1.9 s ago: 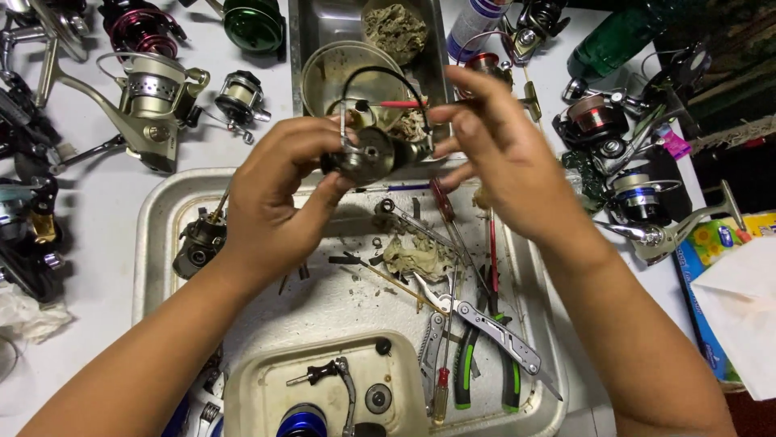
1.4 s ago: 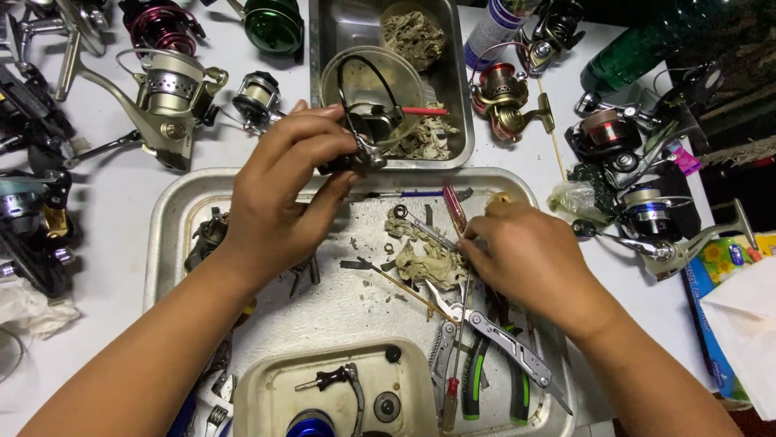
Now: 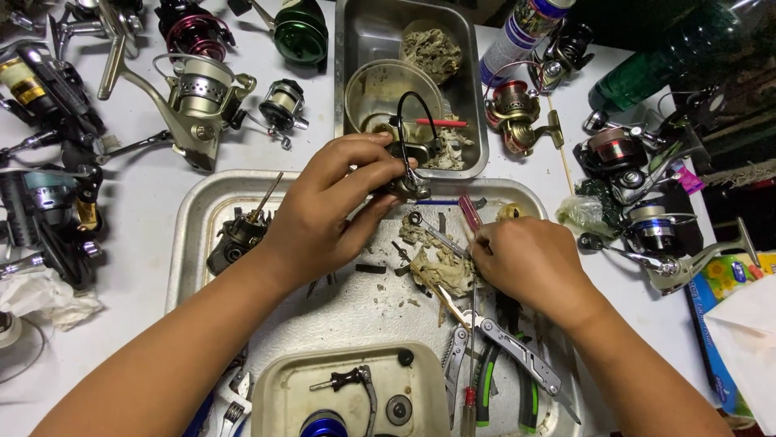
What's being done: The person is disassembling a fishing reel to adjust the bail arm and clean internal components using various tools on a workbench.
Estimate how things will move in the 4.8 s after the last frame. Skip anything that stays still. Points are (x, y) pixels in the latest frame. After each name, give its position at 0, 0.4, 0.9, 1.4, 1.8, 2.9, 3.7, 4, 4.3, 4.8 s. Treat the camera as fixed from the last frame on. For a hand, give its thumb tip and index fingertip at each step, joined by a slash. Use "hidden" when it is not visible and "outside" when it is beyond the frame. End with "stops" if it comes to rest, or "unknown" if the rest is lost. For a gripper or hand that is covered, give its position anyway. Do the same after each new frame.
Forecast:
reel rotor with wire bail arm: (398, 176) (404, 175) (411, 183) stops
thin wooden skewer: hidden (513, 278) (524, 211) (523, 217) (523, 229) (528, 233) (522, 242) stops
left hand: (396, 197)/(402, 166) (402, 209)/(408, 173) (415, 218)/(422, 186) (412, 218)/(420, 193) (407, 217)/(419, 197) (405, 216)/(418, 201) (397, 214)/(419, 204) stops
right hand: (477, 245)/(492, 265) (513, 224)/(507, 229) (508, 217)/(499, 207) (506, 220)/(497, 212) (505, 231)/(494, 226) (509, 238)/(505, 229) (500, 242)/(492, 238) (495, 242)/(486, 231) (485, 240)/(483, 227) (494, 240)/(493, 231)

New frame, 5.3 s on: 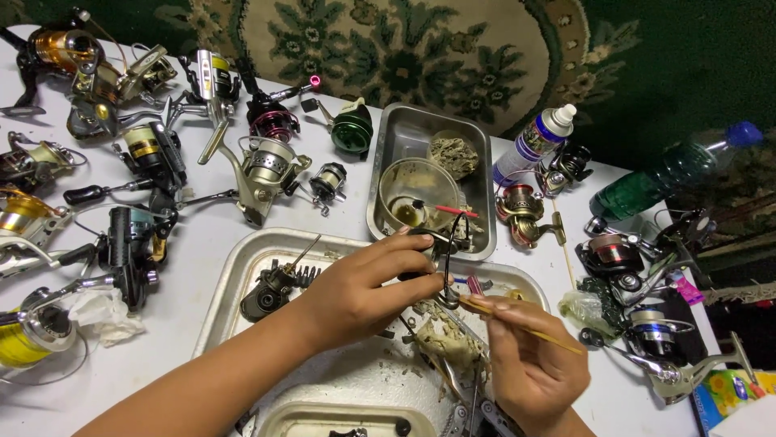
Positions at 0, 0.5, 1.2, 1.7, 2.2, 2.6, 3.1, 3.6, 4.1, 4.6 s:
thin wooden skewer: (521, 328) (526, 326) (528, 323) (529, 323) (527, 324) (525, 325) (520, 322) (515, 312) (509, 315) (532, 330)
left hand: (417, 287)/(438, 281) (419, 286)/(438, 279) (422, 290)/(438, 278) (421, 290)/(438, 280) (425, 295)/(439, 278) (416, 286)/(437, 278) (422, 297)/(421, 280) (420, 294)/(434, 277) (425, 293)/(441, 276) (427, 293)/(444, 276)
right hand: (497, 321)/(497, 310) (503, 320)/(503, 311) (504, 318)/(505, 309) (506, 319)/(508, 311) (503, 319)/(505, 312) (503, 321)/(504, 313) (498, 320)/(500, 310) (492, 312)/(494, 304) (484, 313)/(488, 301) (515, 319)/(512, 312)

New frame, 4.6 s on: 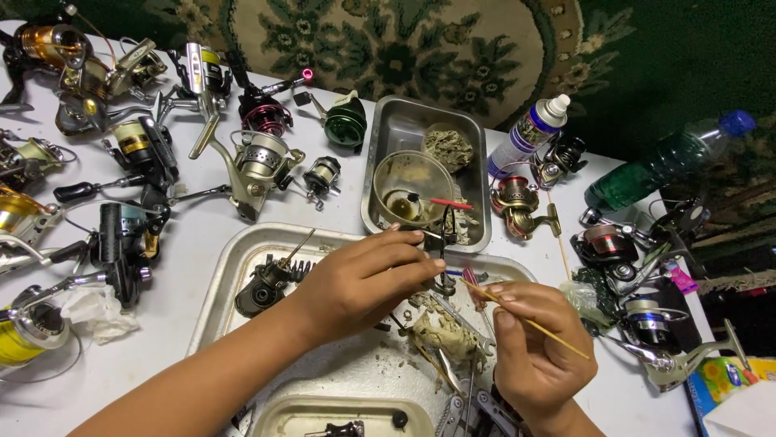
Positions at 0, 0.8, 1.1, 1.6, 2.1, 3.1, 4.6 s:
thin wooden skewer: (526, 319) (530, 303) (513, 304) (494, 305) (490, 306) stops
left hand: (421, 285)/(438, 267) (418, 280)/(430, 251) (419, 279)/(430, 249) (423, 281)/(433, 255) (422, 281)/(433, 254) (420, 279)/(434, 258) (424, 284)/(437, 261)
right hand: (509, 309)/(506, 302) (530, 305)/(542, 293) (516, 312)/(531, 302) (492, 316)/(496, 300) (491, 321)/(492, 306) (482, 307)/(470, 297) (481, 307)/(471, 299)

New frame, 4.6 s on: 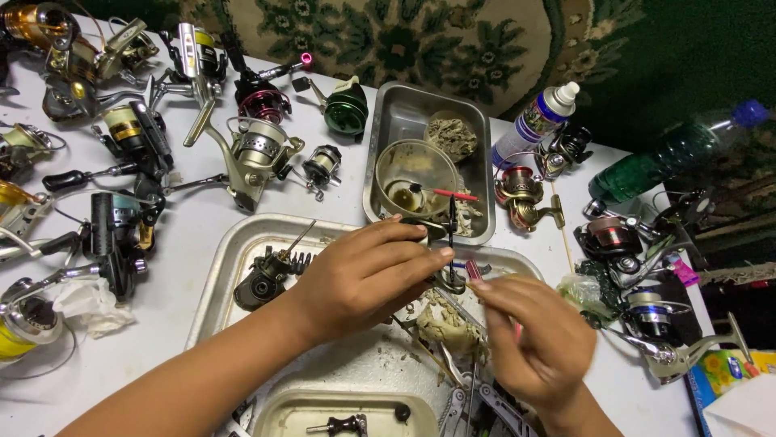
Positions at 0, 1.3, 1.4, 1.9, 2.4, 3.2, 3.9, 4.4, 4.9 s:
reel rotor with wire bail arm: (434, 248) (433, 247) (432, 246) (433, 245) (431, 243) (401, 202) (350, 150) (361, 199) (390, 236)
thin wooden skewer: (491, 300) hidden hidden (493, 303) (496, 311) (434, 383) stops
crumpled greasy tissue: (450, 329) (450, 329) (450, 329) (450, 329) (450, 329) (450, 329) (442, 328) (438, 307) (470, 309)
left hand: (430, 279)/(445, 256) (428, 278)/(444, 256) (429, 278)/(443, 255) (431, 279)/(445, 256) (428, 275)/(441, 252) (400, 229)/(386, 183) (358, 178)/(300, 131) (369, 231)/(334, 184) (390, 270)/(382, 237)
right hand: (488, 302)/(479, 295) (489, 309)/(478, 301) (493, 308)/(482, 302) (505, 320)/(494, 313) (522, 344)/(508, 322) (513, 418)/(484, 398) (468, 339)/(453, 324) (464, 334)/(464, 332) (487, 326)/(481, 313)

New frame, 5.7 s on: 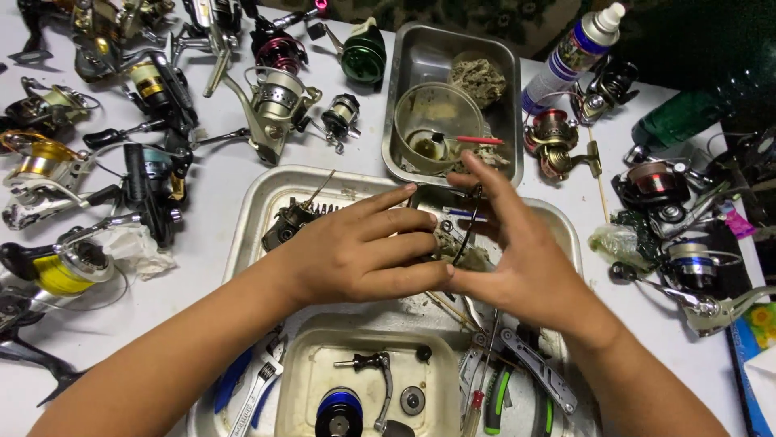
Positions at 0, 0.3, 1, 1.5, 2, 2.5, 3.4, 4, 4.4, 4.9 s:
reel rotor with wire bail arm: (439, 237) (439, 215) (420, 392) (413, 375) stops
dark reel body with exposed shaft: (291, 227) (291, 227) (291, 227) (291, 227) (287, 229) (386, 174) (448, 203) (447, 211) (440, 213) (439, 214)
left hand: (434, 273)/(438, 269) (421, 282)/(429, 232) (305, 185)/(301, 144) (304, 229)/(280, 188) (310, 239)/(271, 234) (411, 186)/(381, 148) (448, 217)/(465, 186) (434, 203)/(453, 177) (424, 186)/(437, 181) (427, 181)/(444, 179)
right hand: (433, 280)/(462, 152) (422, 264)/(453, 141) outside/(374, 367) (452, 342)/(446, 291) (460, 289)/(460, 286) (471, 215)/(468, 173) (533, 160)/(509, 145) (538, 168)/(513, 154) (529, 169)/(504, 156) (527, 171)/(502, 158)

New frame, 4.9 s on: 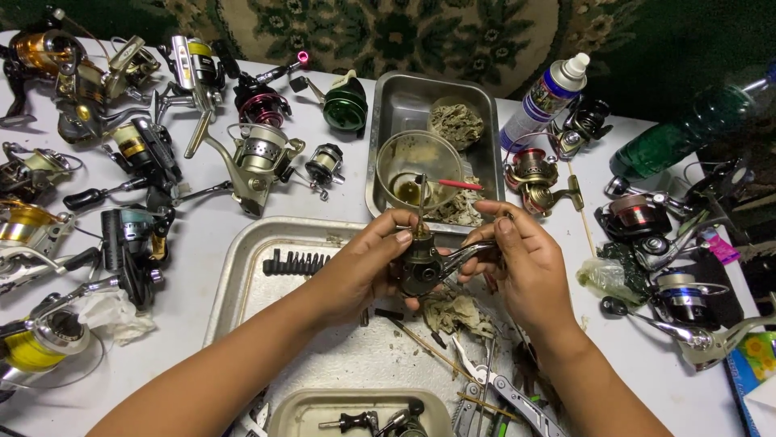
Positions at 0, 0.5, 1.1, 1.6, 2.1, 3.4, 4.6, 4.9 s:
dark reel body with exposed shaft: (422, 267) (425, 269) (427, 270) (429, 261) (400, 241) (401, 259) (433, 273) (430, 269)
crumpled greasy tissue: (455, 313) (455, 313) (455, 313) (455, 313) (455, 313) (436, 344) (440, 327) (440, 327)
left hand: (407, 238)/(425, 233) (410, 247)/(430, 235) (412, 257)/(433, 249) (419, 276)/(433, 237) (412, 265)/(412, 205) (419, 283)/(416, 222) (419, 292)/(449, 266) (422, 283)/(443, 251)
right hand: (506, 221)/(482, 207) (507, 222)/(482, 205) (514, 222)/(488, 202) (516, 218)/(489, 196) (473, 298)/(472, 277) (474, 289)/(462, 278) (483, 240)/(474, 221) (489, 230)/(473, 214)

